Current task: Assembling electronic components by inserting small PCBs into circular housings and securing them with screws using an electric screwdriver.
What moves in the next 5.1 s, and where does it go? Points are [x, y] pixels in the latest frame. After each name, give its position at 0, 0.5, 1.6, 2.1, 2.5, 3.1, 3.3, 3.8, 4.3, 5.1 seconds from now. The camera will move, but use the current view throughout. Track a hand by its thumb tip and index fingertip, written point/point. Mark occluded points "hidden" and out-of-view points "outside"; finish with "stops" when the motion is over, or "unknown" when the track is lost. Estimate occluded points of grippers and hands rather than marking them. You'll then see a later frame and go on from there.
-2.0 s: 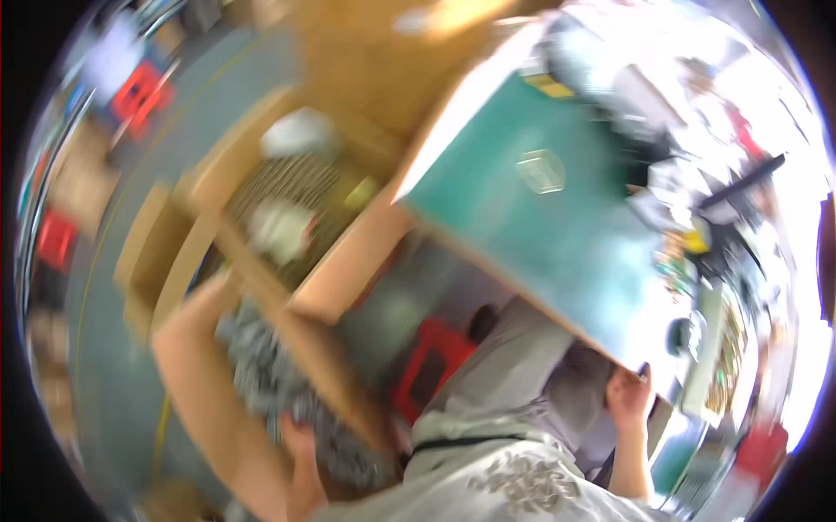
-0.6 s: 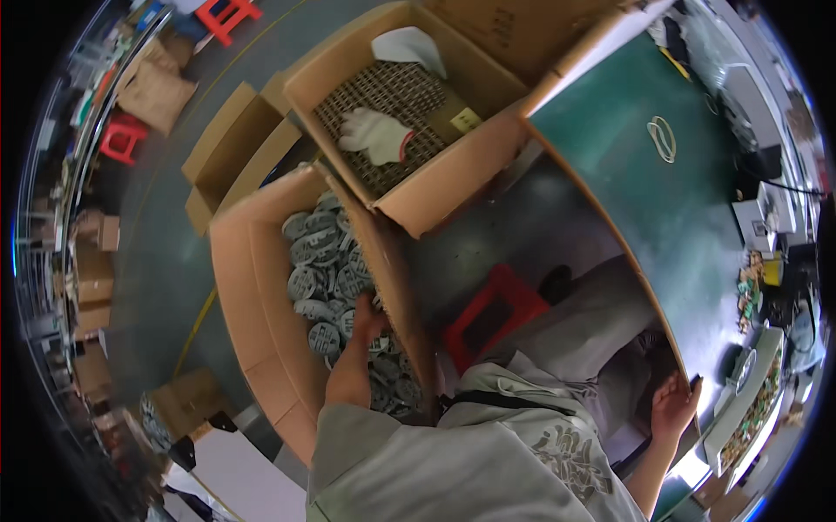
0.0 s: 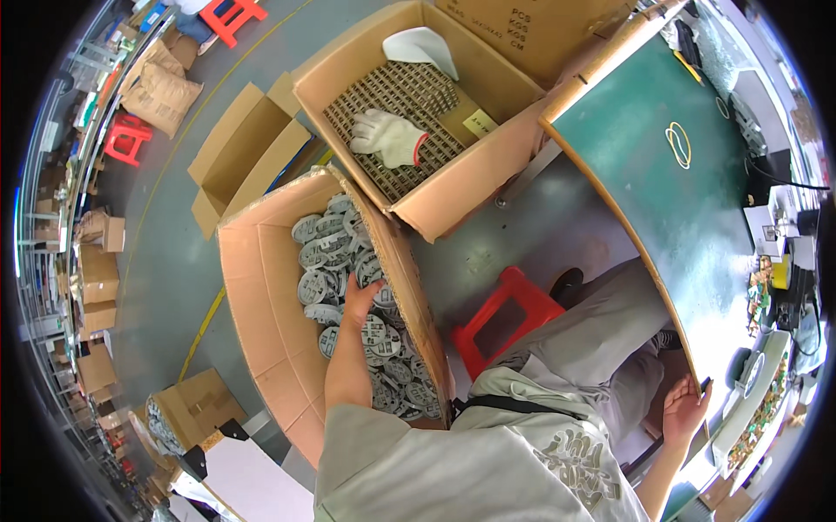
bunch of gray round housings: [358, 268] hidden [300, 285] [689, 276] [788, 250] [784, 180] [781, 176] [724, 109] [796, 182] [796, 182]
gray round plastic housing: hidden hidden hidden hidden hidden hidden hidden hidden [661, 90] [704, 291]
left hand: [377, 281]/[370, 271] [365, 275]/[366, 265] [259, 289]/[273, 277] [417, 215]/[463, 150] [627, 75]/[623, 72] [662, 41]/[651, 48] [672, 57]/[652, 53] [601, 30]/[597, 13] [659, 67]/[650, 54] [718, 260]/[717, 253]

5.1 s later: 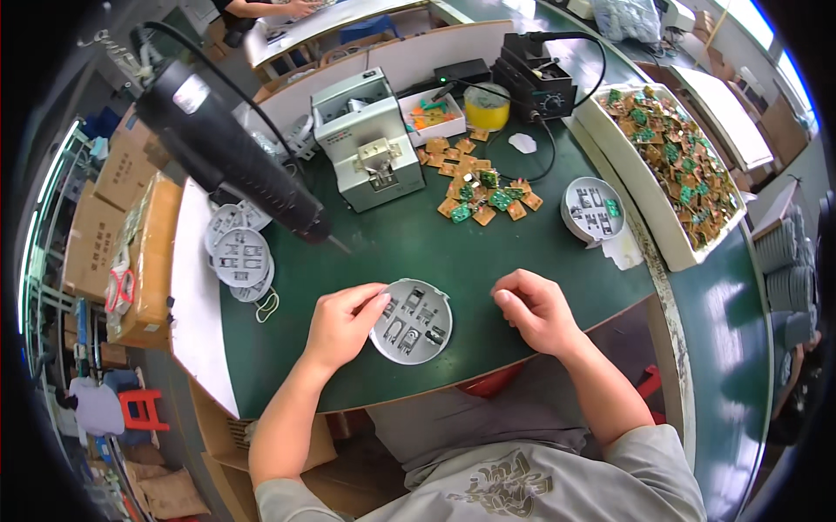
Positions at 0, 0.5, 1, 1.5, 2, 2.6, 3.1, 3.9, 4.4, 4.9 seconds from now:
gray round plastic housing: [411, 321] [432, 311] [421, 314] [420, 310] [422, 309] [423, 310] [424, 307] stops
small green circuit board: hidden hidden hidden [518, 211] [518, 230] [500, 270] [471, 285] [441, 284] [446, 290] [447, 297]
left hand: [381, 296]/[382, 286] [402, 301]/[404, 285] [403, 289]/[405, 263] [412, 313]/[397, 270] [420, 326]/[400, 267] [428, 358]/[415, 272] [431, 355]/[412, 269] [436, 351]/[418, 271] [432, 344]/[413, 265] [435, 343]/[418, 267]
right hand: [501, 296]/[498, 300] [477, 318]/[476, 294] [475, 326]/[471, 302] [515, 242]/[526, 213] [519, 235]/[520, 225] [514, 271]/[497, 259] [476, 293]/[467, 275] [453, 298]/[442, 277] [461, 304]/[442, 280] [459, 310]/[443, 286]

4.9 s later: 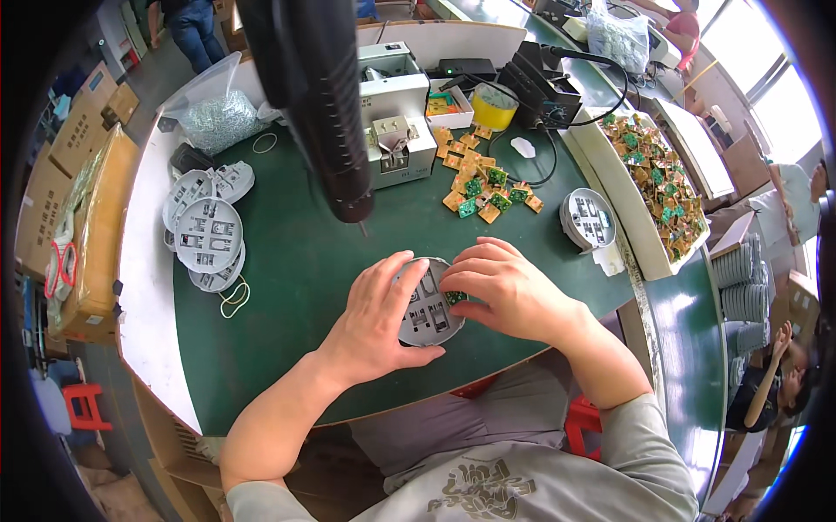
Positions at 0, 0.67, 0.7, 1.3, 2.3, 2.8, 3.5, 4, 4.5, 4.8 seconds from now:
small green circuit board: [456, 296] [448, 290] [447, 289] [441, 283] [439, 283] [443, 286] [443, 289] [453, 287] [447, 305] [449, 310]
right hand: [464, 311]/[450, 285] [459, 300]/[451, 276] [458, 300]/[449, 277] [452, 289]/[438, 273] [452, 290]/[436, 272] [450, 292]/[439, 270] [449, 295]/[436, 278] [468, 301]/[459, 269] [466, 315]/[451, 307] [468, 324]/[455, 316]

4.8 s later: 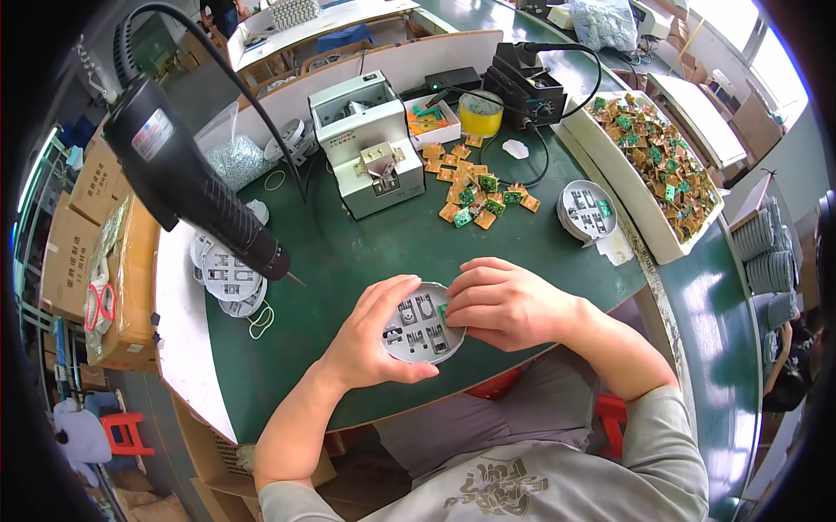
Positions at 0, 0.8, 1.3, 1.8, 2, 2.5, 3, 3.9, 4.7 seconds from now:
left hand: [431, 369]/[419, 284] [450, 363]/[441, 305] [434, 379]/[422, 290] [401, 330]/[426, 327] [403, 329]/[420, 328] [404, 328]/[416, 312] [406, 334]/[411, 296] [404, 331]/[410, 300] [406, 348]/[400, 305]
right hand: [468, 325]/[452, 318] [463, 322]/[454, 294] [472, 309]/[463, 286] [463, 304]/[451, 303] [461, 305]/[450, 306] [457, 305]/[449, 309] [458, 316]/[449, 305] [459, 345]/[451, 300] [463, 349]/[457, 311]

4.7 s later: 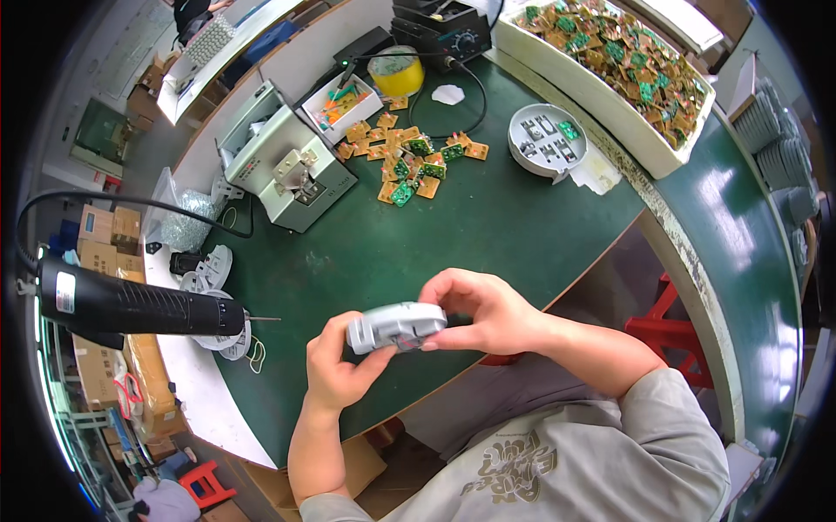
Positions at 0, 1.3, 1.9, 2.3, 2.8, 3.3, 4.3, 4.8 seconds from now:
gray round plastic housing: [397, 328] [377, 314] [371, 313] [366, 288] stops
small green circuit board: hidden [404, 297] [390, 282] [382, 273] stops
black electric screwdriver: [133, 303] [133, 303] [114, 292] [218, 136] [230, 104] [258, 146] [306, 173] [340, 161]
left hand: [383, 350]/[364, 309] [408, 350]/[343, 278] [394, 340]/[356, 275] [397, 321]/[335, 260] stops
right hand: [433, 343]/[415, 305] [423, 318]/[403, 282] [169, 363]/[144, 280] [179, 83]/[208, 149] [234, 97]/[225, 142] [289, 88]/[253, 200] [383, 161]/[298, 235] [403, 173]/[305, 249]

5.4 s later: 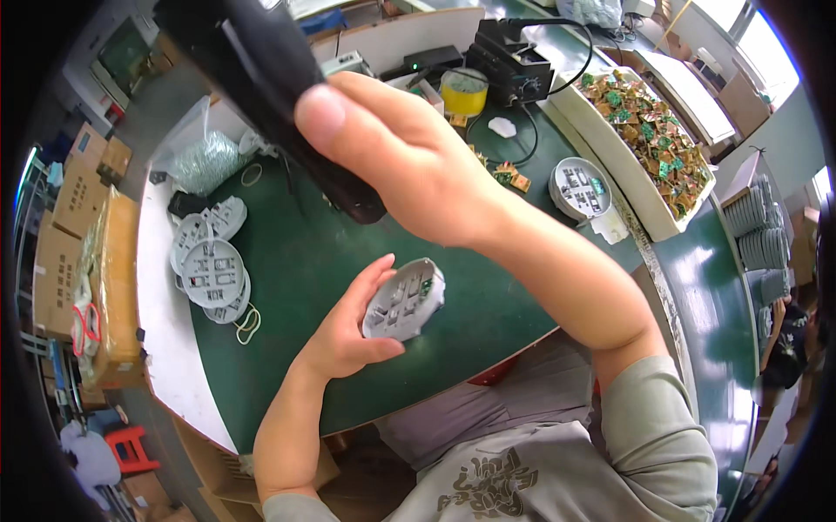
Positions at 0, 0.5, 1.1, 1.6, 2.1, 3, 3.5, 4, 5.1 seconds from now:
gray round plastic housing: [404, 303] [418, 300] [434, 322] [458, 331] [587, 177] [585, 191] [583, 189] [583, 188] [577, 185]
small green circuit board: [426, 283] [447, 291] hidden hidden [610, 185] [607, 191] hidden hidden hidden
black electric screwdriver: [274, 94] [193, 186] stops
left hand: [416, 354]/[393, 258] [437, 344]/[403, 265] [441, 355]/[437, 289] [448, 386]/[452, 307] [433, 343]/[418, 275] [433, 338]/[433, 295] [433, 337]/[432, 302] stops
right hand: [307, 119]/[299, 150] [448, 310]/[440, 287] [450, 355]/[431, 279] [482, 368]/[459, 287] [607, 214]/[587, 143] [610, 228]/[574, 166] [588, 225]/[565, 156] [589, 223]/[568, 157] [576, 218]/[570, 159]

